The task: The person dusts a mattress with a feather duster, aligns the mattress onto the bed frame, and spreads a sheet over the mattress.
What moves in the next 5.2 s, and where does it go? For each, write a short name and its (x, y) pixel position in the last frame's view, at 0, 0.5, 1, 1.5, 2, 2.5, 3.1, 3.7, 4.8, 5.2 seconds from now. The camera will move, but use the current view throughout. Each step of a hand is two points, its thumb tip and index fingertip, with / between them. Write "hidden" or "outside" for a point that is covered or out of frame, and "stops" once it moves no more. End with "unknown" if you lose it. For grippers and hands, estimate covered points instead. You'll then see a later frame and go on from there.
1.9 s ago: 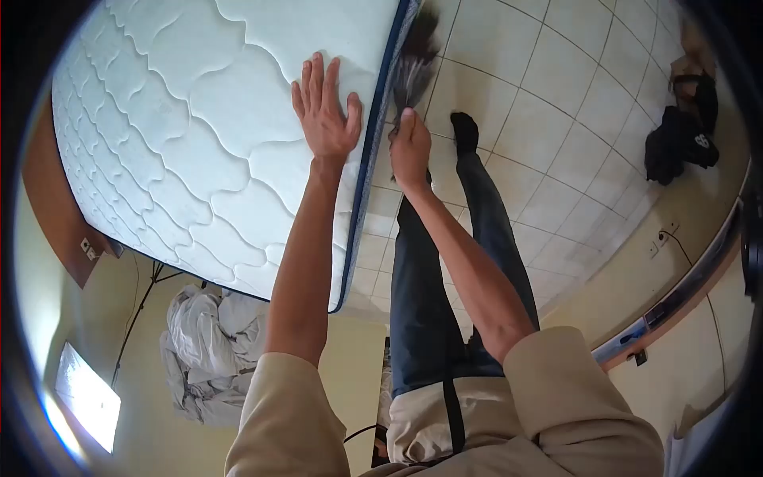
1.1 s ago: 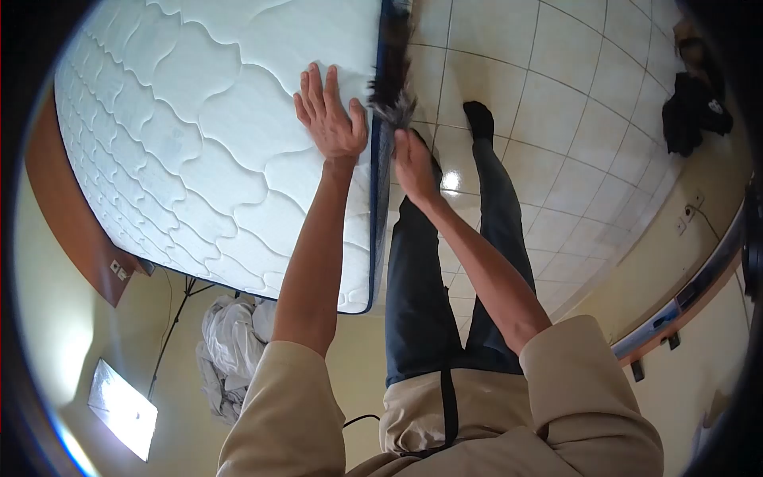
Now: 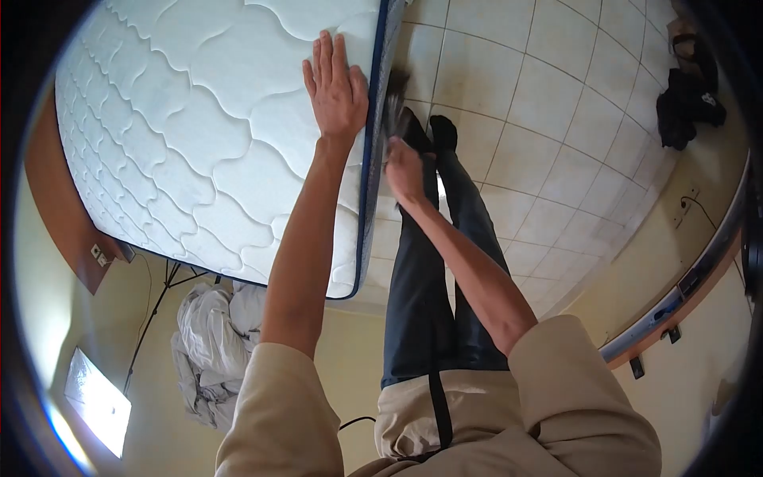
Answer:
brown and grey feather duster: (391, 110) (371, 82) (373, 102) (377, 129) (373, 170) (371, 213) (385, 169) (398, 142) (349, 225) (337, 240)
left hand: (358, 66)/(340, 34) (320, 117)/(298, 96) (314, 116)/(298, 97) (295, 139)/(282, 111) (287, 177)/(285, 148) (300, 185)/(292, 159) (355, 160)/(339, 130) (354, 158)/(341, 129) (266, 231)/(285, 211) (263, 251)/(278, 235)
right hand: (387, 139)/(385, 155) (420, 88)/(453, 106) (437, 98)/(438, 85) (432, 109)/(452, 113) (416, 166)/(440, 164) (413, 210)/(423, 207) (379, 196)/(374, 209) (394, 182)/(386, 199) (380, 246)/(396, 245) (367, 247)/(386, 247)

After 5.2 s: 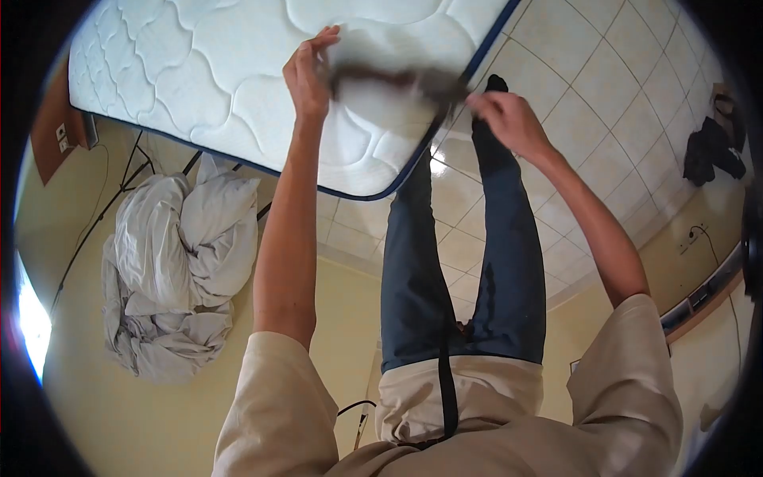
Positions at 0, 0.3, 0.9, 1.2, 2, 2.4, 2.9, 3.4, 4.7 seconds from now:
brown and grey feather duster: (420, 82) (416, 128) (456, 125) (476, 81) (468, 32) (398, 185) (368, 144) (271, 183) (239, 181)
left hand: (304, 43)/(337, 36) (343, 68)/(345, 49) (472, 60)/(475, 27) (506, 28)/outside (379, 58)/(372, 29) (277, 137)/(264, 114) (268, 150)/(248, 135) (249, 182)/(244, 171) (232, 173)/(238, 152)
right hand: (471, 98)/(487, 116) (464, 146)/(472, 156) (445, 148)/(437, 167) (463, 96)/(450, 112) (507, 84)/(505, 89) (447, 170)/(463, 170) (411, 157)/(428, 150) (272, 157)/(277, 153) (239, 177)/(245, 172)

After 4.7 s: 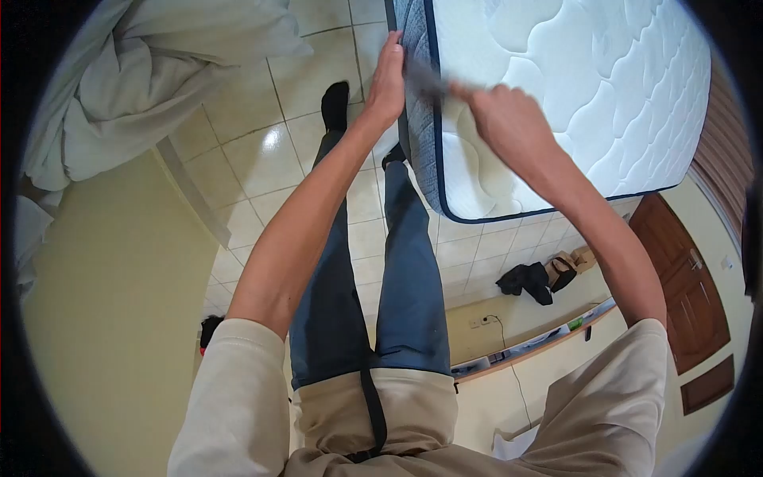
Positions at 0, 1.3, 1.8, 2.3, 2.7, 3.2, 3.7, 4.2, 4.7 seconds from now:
brown and grey feather duster: (421, 80) (486, 8) outside outside outside hidden outside hidden hidden
left hand: (401, 46)/(406, 33) outside outside outside outside outside outside unknown
right hand: (480, 114)/(477, 113) (536, 47)/(529, 46) outside outside outside outside outside unknown

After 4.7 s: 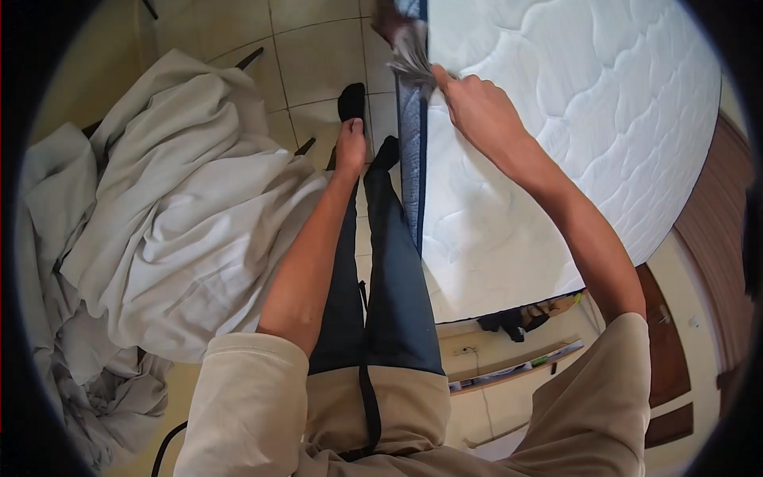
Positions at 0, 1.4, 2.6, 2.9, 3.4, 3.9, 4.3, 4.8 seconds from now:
brown and grey feather duster: (407, 48) (422, 26) outside outside hidden hidden hidden hidden
right hand: (456, 99)/(444, 87) (444, 75)/(426, 47) outside outside unknown

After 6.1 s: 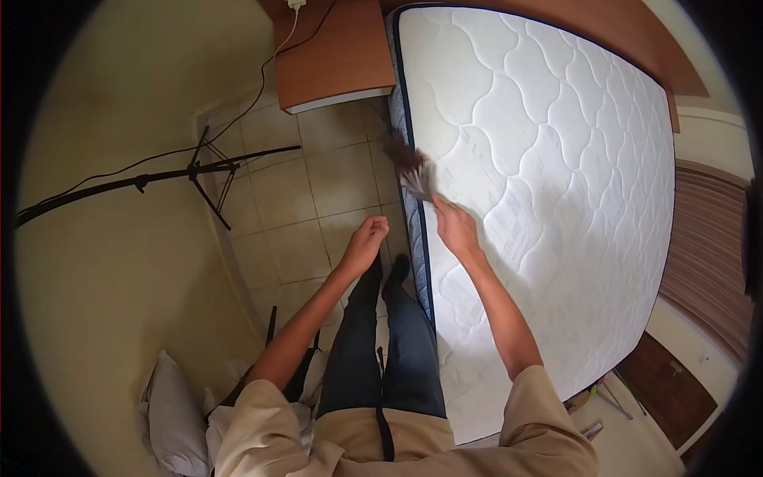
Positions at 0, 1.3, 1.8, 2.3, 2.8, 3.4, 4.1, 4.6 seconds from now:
brown and grey feather duster: (410, 169) (448, 124) (407, 71) (371, 79) (383, 37) (348, 38) (334, 129) (349, 100)
left hand: (386, 227)/(387, 220) (405, 163)/(400, 162) (419, 154)/(399, 137) (389, 147)/(379, 131) (319, 86)/(306, 68) (316, 85)/(305, 64) (326, 79)/(331, 57) (328, 79)/(334, 59)
right hand: (443, 210)/(435, 196) (454, 164)/(457, 155) (433, 99)/(434, 89) (399, 105)/(400, 94) (369, 71)/(371, 69) (358, 69)/(362, 64) (356, 158)/(360, 153) (343, 124)/(346, 123)

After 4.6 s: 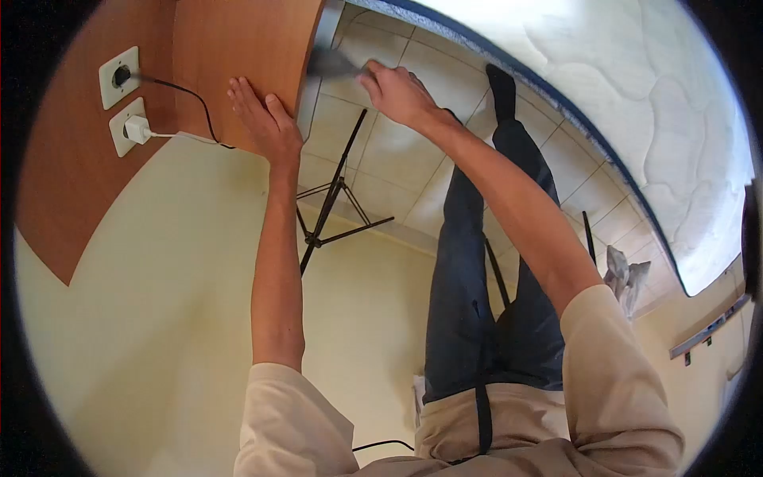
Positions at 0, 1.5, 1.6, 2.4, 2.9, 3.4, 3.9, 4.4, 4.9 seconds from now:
brown and grey feather duster: (327, 63) (371, 79) (321, 131) (363, 115) outside outside outside outside outside
left hand: (271, 95)/(243, 77) (270, 97)/(239, 80) (269, 98)/(238, 81) (258, 109)/(246, 84) (261, 54)/(229, 40) (258, 33)/(229, 23) (253, 32)/(225, 19) (261, 19)/(232, 15) (268, 13)/(234, 19)
right hand: (360, 91)/(362, 80) (399, 161)/(403, 144) (386, 172)/(388, 152) (370, 179)/(382, 159) (426, 41)/(423, 14) outside outside outside outside

